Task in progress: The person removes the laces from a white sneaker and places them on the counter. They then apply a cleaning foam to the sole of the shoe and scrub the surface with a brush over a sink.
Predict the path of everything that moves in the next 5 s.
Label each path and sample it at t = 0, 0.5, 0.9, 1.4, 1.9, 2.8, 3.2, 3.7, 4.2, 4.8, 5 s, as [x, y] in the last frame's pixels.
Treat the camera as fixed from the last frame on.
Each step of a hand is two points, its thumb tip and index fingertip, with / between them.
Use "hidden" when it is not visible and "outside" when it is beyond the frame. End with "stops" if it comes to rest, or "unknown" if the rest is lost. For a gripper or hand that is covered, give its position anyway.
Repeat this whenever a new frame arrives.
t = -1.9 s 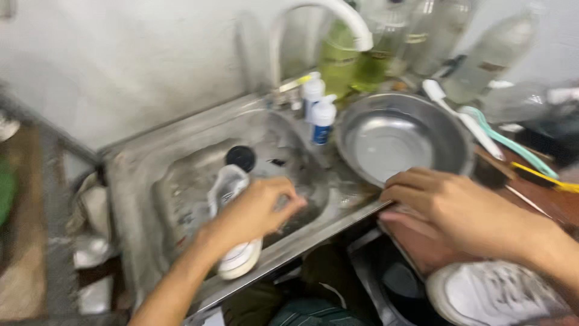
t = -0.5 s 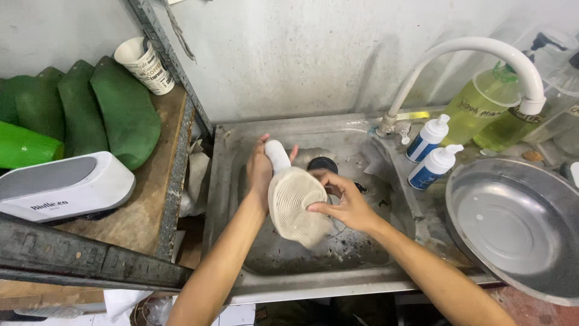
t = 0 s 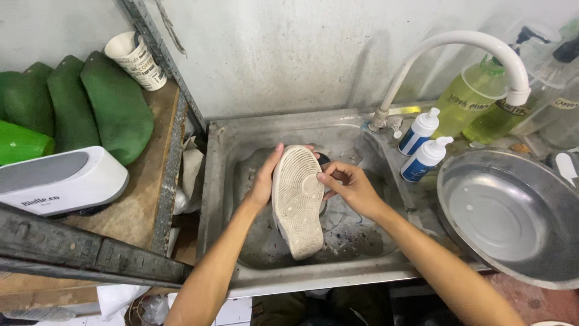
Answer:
white sneaker with beige sole, unlaced: [299, 201] [297, 203] [324, 203] [381, 209] [394, 217] [330, 201] [300, 205] stops
thin metal pick: outside outside outside outside outside outside [324, 207] [313, 185] stops
left hand: [283, 137]/[312, 143] [293, 134]/[314, 151] [318, 144]/[342, 161] [393, 154]/[411, 178] [420, 164]/[435, 190] [333, 141]/[354, 158] [294, 148]/[308, 145] [291, 145]/[311, 154] [294, 148]/[308, 143] [290, 145]/[313, 149] [290, 148]/[300, 141]
right hand: [319, 175]/[323, 182] [358, 192]/[373, 203] [505, 236]/[492, 214] outside outside outside [349, 217]/[337, 203] [323, 191]/[316, 181] [322, 198]/[312, 189] [317, 191]/[308, 182] [317, 194]/[309, 187]

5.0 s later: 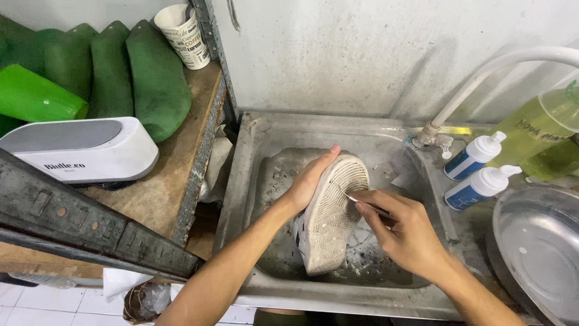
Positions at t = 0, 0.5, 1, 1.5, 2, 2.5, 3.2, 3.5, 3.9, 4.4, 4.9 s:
thin metal pick: [356, 201] [356, 205] [372, 195] [374, 219] [377, 224] [375, 229] [375, 229] [380, 227] [382, 228] [382, 228] [382, 222]
left hand: [332, 153]/[341, 147] [333, 151]/[342, 147] [351, 141]/[365, 155] [325, 144]/[358, 161] [315, 142]/[328, 161] [326, 139]/[338, 153] [326, 138]/[339, 152] [326, 138]/[339, 152] [327, 138]/[340, 152] [327, 140]/[340, 152] [328, 138]/[344, 155]
right hand: [360, 208]/[351, 199] [358, 210]/[355, 213] [376, 199]/[366, 198] [379, 225]/[371, 218] [381, 231]/[372, 219] [374, 234]/[366, 223] [373, 234]/[365, 225] [377, 231]/[370, 222] [379, 228]/[371, 224] [377, 227]/[370, 224] [381, 228]/[376, 221]

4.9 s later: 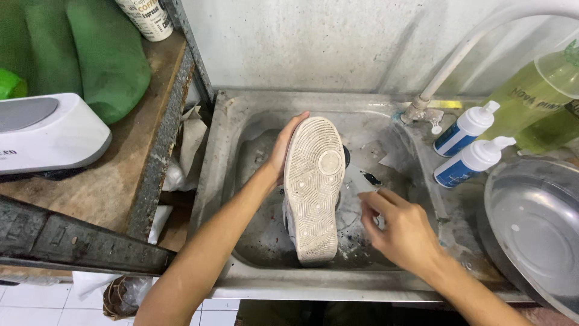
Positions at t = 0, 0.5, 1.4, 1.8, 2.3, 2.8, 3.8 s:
white sneaker with beige sole, unlaced: [313, 189] [314, 189] [300, 181] [304, 182] [308, 184] [295, 163] [309, 162]
thin metal pick: [366, 203] [318, 201] [330, 219] [324, 212] [347, 220] [346, 201] [331, 202]
left hand: [308, 114]/[326, 132] [310, 114]/[327, 130] [283, 107]/[297, 114] [288, 107]/[304, 120] [295, 111]/[309, 121] [287, 86]/[306, 90] [306, 87]/[323, 101]
right hand: [366, 208]/[360, 201] [333, 213]/[324, 204] [344, 228]/[334, 219] [342, 224]/[331, 212] [362, 231]/[354, 226] [355, 211]/[348, 207] [348, 217]/[335, 200]

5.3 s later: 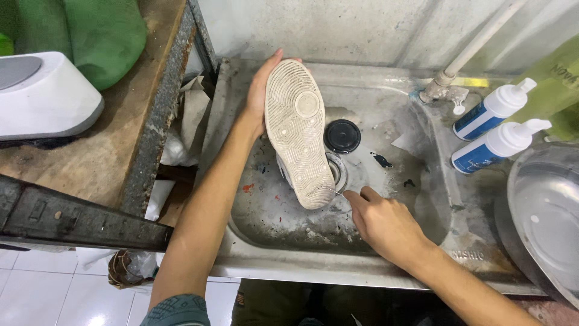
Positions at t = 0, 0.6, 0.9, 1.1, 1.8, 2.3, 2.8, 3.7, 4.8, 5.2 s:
white sneaker with beige sole, unlaced: [297, 134] [297, 134] [298, 134] [299, 134] [300, 134] [297, 134] [295, 134] [302, 136] [306, 138] [315, 140]
thin metal pick: [338, 192] [333, 195] [333, 198] [332, 197] [331, 198] [342, 202] [347, 204] [339, 183] [347, 181] [355, 162]
left hand: [281, 51]/[304, 65] [282, 52]/[304, 63] [281, 51]/[303, 63] [282, 52]/[304, 64] [284, 52]/[306, 63] [280, 51]/[303, 64] [276, 52]/[298, 63] [288, 51]/[309, 65] [298, 52]/[317, 65] [319, 55]/[339, 65]
right hand: [358, 209]/[349, 197] [353, 213]/[342, 196] [353, 212]/[343, 201] [351, 210]/[341, 202] [352, 217]/[340, 201] [352, 214]/[354, 211] [356, 214]/[355, 207] [353, 200]/[344, 184] [358, 198]/[351, 181] [363, 180]/[357, 163]

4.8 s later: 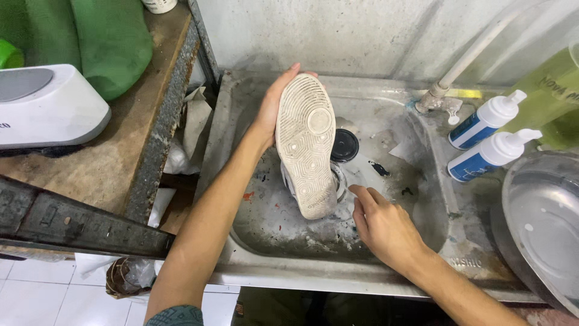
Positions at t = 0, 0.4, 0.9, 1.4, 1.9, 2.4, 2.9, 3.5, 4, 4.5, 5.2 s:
white sneaker with beige sole, unlaced: [307, 147] [315, 149] [322, 154] [328, 158] [333, 159] [329, 159] [325, 162] [335, 167] [381, 198] [382, 194] [321, 178]
thin metal pick: [346, 189] [354, 171] [359, 174] [371, 165] [368, 168] [377, 162] [418, 189] outside hidden hidden hidden
white and blue foam pump bottle: [489, 156] [489, 156] [489, 156] [489, 156] [489, 156] [489, 156] [489, 156] [489, 156] [489, 156] [480, 154] [389, 175]
left hand: [299, 65]/[317, 77] [319, 68]/[338, 78] [332, 72]/[350, 82] [346, 81]/[362, 93] [355, 86]/[372, 95] [343, 77]/[366, 92] [336, 80]/[355, 98] [347, 86]/[361, 108] [418, 109]/[431, 132] [411, 105]/[424, 124] [330, 91]/[349, 105]
right hand: [357, 206]/[351, 189] [363, 188]/[356, 172] [369, 192]/[363, 179] [378, 182]/[375, 167] [376, 183]/[375, 165] [382, 186]/[367, 174] [448, 237]/[427, 220] outside [512, 233]/[520, 208] [466, 160]/[496, 141] [357, 176]/[380, 93]

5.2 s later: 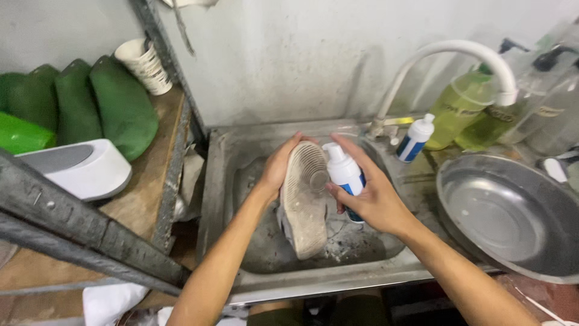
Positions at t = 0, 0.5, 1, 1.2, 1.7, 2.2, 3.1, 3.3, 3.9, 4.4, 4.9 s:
white sneaker with beige sole, unlaced: [304, 199] [303, 201] [306, 199] [304, 199] [305, 201] [374, 200] [419, 209] [415, 204] [341, 194] [282, 203] [285, 197]
white and blue foam pump bottle: [346, 181] [332, 178] [375, 163] [405, 160] [429, 166] stops
small black scrub brush: hidden hidden hidden hidden hidden hidden outside outside [451, 153] [325, 148] [311, 155]
left hand: [299, 132]/[315, 140] [303, 133]/[318, 138] [303, 135]/[320, 142] [302, 135]/[319, 143] [301, 137]/[318, 146] [390, 137]/[400, 153] [439, 155]/[445, 174] [433, 147]/[442, 167] [347, 131]/[361, 147] [274, 137]/[301, 154] [276, 141]/[302, 152]
right hand: [325, 186]/[329, 129] [314, 188]/[311, 145] [351, 171]/[369, 121] [387, 168]/[406, 125] [426, 159]/[459, 116] outside outside outside [481, 174]/[474, 164] [338, 150]/[342, 140] [308, 161]/[329, 146]

